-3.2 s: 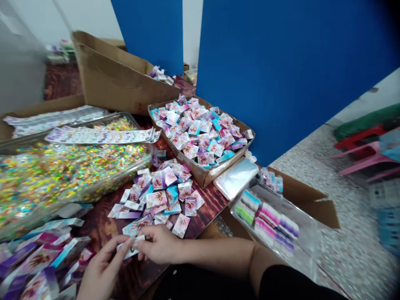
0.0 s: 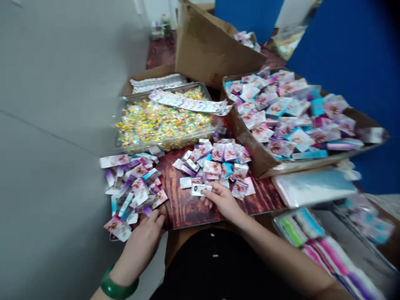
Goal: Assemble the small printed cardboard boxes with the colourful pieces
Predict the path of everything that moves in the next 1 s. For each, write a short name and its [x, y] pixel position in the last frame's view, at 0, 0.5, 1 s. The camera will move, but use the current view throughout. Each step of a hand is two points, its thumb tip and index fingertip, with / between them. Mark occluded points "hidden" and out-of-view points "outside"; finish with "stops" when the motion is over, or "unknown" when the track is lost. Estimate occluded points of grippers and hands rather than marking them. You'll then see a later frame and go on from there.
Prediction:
white printed sticker strip: [201, 190] [200, 198] [192, 199]
left hand: [163, 226]/[168, 224] [180, 219]/[184, 217] [171, 211]/[181, 201]
right hand: [202, 191]/[204, 193] [198, 201]/[202, 202] [193, 199]/[197, 200]

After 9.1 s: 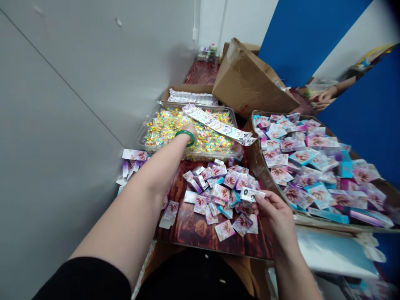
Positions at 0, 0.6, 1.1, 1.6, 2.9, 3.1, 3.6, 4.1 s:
white printed sticker strip: [251, 195] [244, 196] [229, 176] [221, 178] [260, 203] [213, 212] [222, 204] [226, 191]
small packet of colourful pieces: hidden hidden [221, 167] [220, 178] [262, 206] [212, 217] [218, 205] [222, 192]
right hand: [255, 197]/[257, 195] [247, 196]/[248, 196] [231, 174]/[231, 177] [218, 180]/[220, 180] [260, 208]/[259, 203] [215, 221]/[207, 215] [221, 208]/[216, 202] [224, 197]/[222, 191]

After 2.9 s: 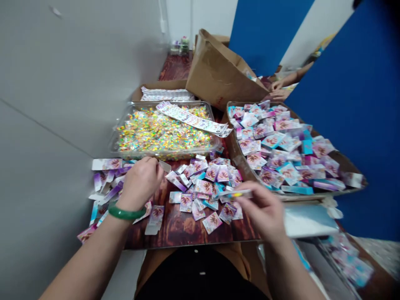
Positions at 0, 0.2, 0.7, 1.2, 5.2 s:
white printed sticker strip: [234, 193] [193, 210] [202, 200] [205, 187] hidden
small packet of colourful pieces: [236, 196] [192, 215] [198, 202] [201, 188] hidden
small blue printed box: hidden [182, 196] [188, 196] [186, 196] [190, 189]
left hand: [161, 167]/[160, 172] [188, 193]/[185, 197] [191, 206]/[190, 184] [187, 199]/[186, 186] [184, 178]/[192, 188]
right hand: [235, 198]/[233, 193] [196, 218]/[187, 214] [201, 205]/[196, 200] [204, 193]/[201, 188] [191, 189]/[190, 187]

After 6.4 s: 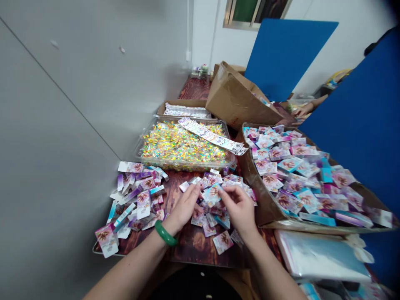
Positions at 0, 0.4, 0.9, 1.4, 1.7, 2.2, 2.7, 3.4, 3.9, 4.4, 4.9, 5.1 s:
small blue printed box: [211, 196] [240, 189] hidden hidden hidden hidden hidden hidden hidden hidden hidden hidden
white printed sticker strip: hidden hidden [205, 133] [205, 134] [205, 183] [215, 189] [211, 188] [213, 187] [231, 182] [237, 182] [218, 169] [215, 174]
left hand: [200, 186]/[204, 191] [201, 200]/[201, 201] [201, 203]/[203, 203] [198, 152]/[207, 159] [216, 165]/[215, 164] [216, 197]/[215, 187] [213, 193]/[212, 181] [212, 183]/[212, 185] [199, 141]/[197, 144] [202, 137]/[201, 138] [216, 171]/[210, 175] [212, 177]/[209, 182]
right hand: [222, 191]/[223, 192] [243, 182]/[239, 176] [225, 151]/[230, 148] [224, 149]/[229, 144] [227, 190]/[227, 173] [224, 175]/[225, 175] [217, 188]/[214, 187] [212, 190]/[215, 184] [228, 184]/[226, 183] [237, 184]/[236, 188] [220, 169]/[214, 170] [215, 175]/[213, 174]

